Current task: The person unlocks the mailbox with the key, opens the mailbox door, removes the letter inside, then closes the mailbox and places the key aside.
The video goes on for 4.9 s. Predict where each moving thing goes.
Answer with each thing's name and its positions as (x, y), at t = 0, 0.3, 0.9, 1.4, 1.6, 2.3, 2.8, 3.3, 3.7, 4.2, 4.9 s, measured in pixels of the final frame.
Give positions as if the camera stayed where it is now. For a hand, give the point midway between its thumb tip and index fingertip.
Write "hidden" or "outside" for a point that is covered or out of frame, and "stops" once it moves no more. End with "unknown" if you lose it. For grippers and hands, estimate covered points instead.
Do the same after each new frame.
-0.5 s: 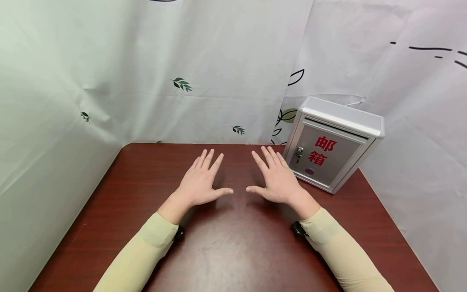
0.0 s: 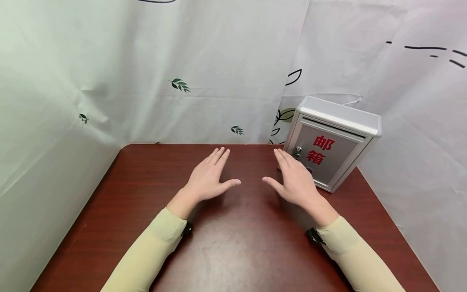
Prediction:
silver mailbox with hinged door: (328, 145) (328, 145) (328, 145) (328, 145) (328, 145) (328, 145) (328, 145) (328, 145) (328, 145) (324, 145) (311, 144)
black-headed mailbox keys: (297, 153) (297, 153) (297, 153) (297, 153) (297, 153) (297, 153) (297, 153) (297, 153) (297, 153) (293, 154) (281, 157)
left hand: (230, 165) (239, 164) (251, 161) (263, 157) (266, 155) (277, 148) (282, 144) (285, 145) (286, 142) (282, 141) (269, 145)
right hand: (267, 165) (281, 169) (299, 176) (317, 176) (324, 178) (350, 174) (357, 167) (352, 170) (352, 174) (348, 175) (333, 166)

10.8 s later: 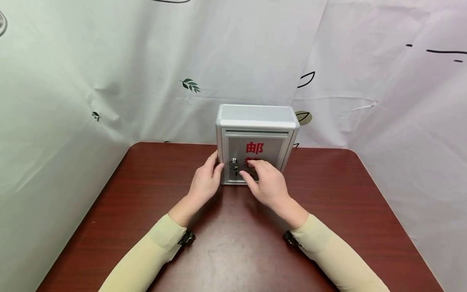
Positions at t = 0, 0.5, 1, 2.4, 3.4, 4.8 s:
black-headed mailbox keys: (234, 166) (234, 166) (234, 166) (234, 165) (232, 171) (237, 186)
right hand: (242, 168) (232, 168) (230, 168) (229, 168) (228, 168) (232, 185)

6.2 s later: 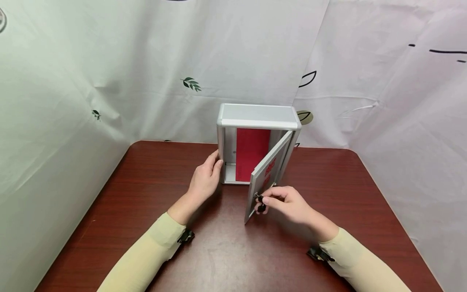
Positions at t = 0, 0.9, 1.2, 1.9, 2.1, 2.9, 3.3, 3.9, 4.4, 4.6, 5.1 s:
black-headed mailbox keys: (261, 204) (277, 210) (282, 210) (292, 212) (294, 212) (299, 213) stops
left hand: (217, 155) (218, 155) (217, 155) (217, 156) (217, 156) (216, 154) (208, 146) (224, 156) (237, 164) (240, 162) (240, 154)
right hand: (258, 206) (275, 211) (281, 212) (289, 211) (291, 211) (297, 210) stops

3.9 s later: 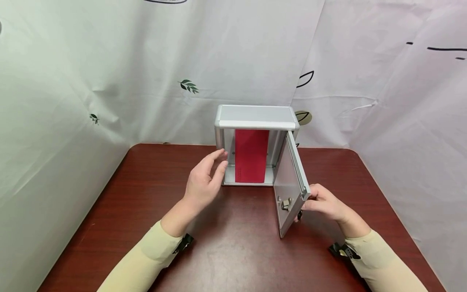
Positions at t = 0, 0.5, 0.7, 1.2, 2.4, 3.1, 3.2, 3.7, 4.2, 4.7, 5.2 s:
red envelope: (251, 156) (251, 156) (251, 156) (251, 155) (252, 155) (254, 155) (256, 155) (258, 156) (248, 158) (233, 163) (215, 163)
left hand: (222, 157) (236, 165) (238, 163) (238, 156) (242, 153) (246, 153) (247, 154) (246, 159) (235, 165) (221, 169) (204, 169)

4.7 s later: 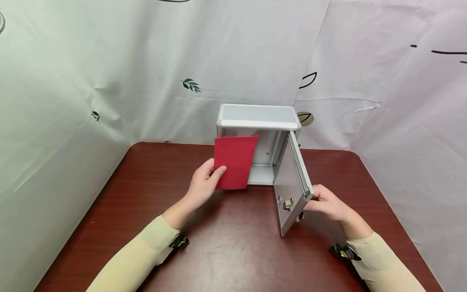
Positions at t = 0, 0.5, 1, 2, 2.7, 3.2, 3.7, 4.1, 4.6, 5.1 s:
red envelope: (234, 163) (216, 163) (197, 161) (168, 161) (159, 166) (159, 173) (158, 175) (159, 177) stops
left hand: (222, 169) (205, 169) (187, 166) (156, 163) (147, 166) (147, 170) (143, 173) (139, 176) stops

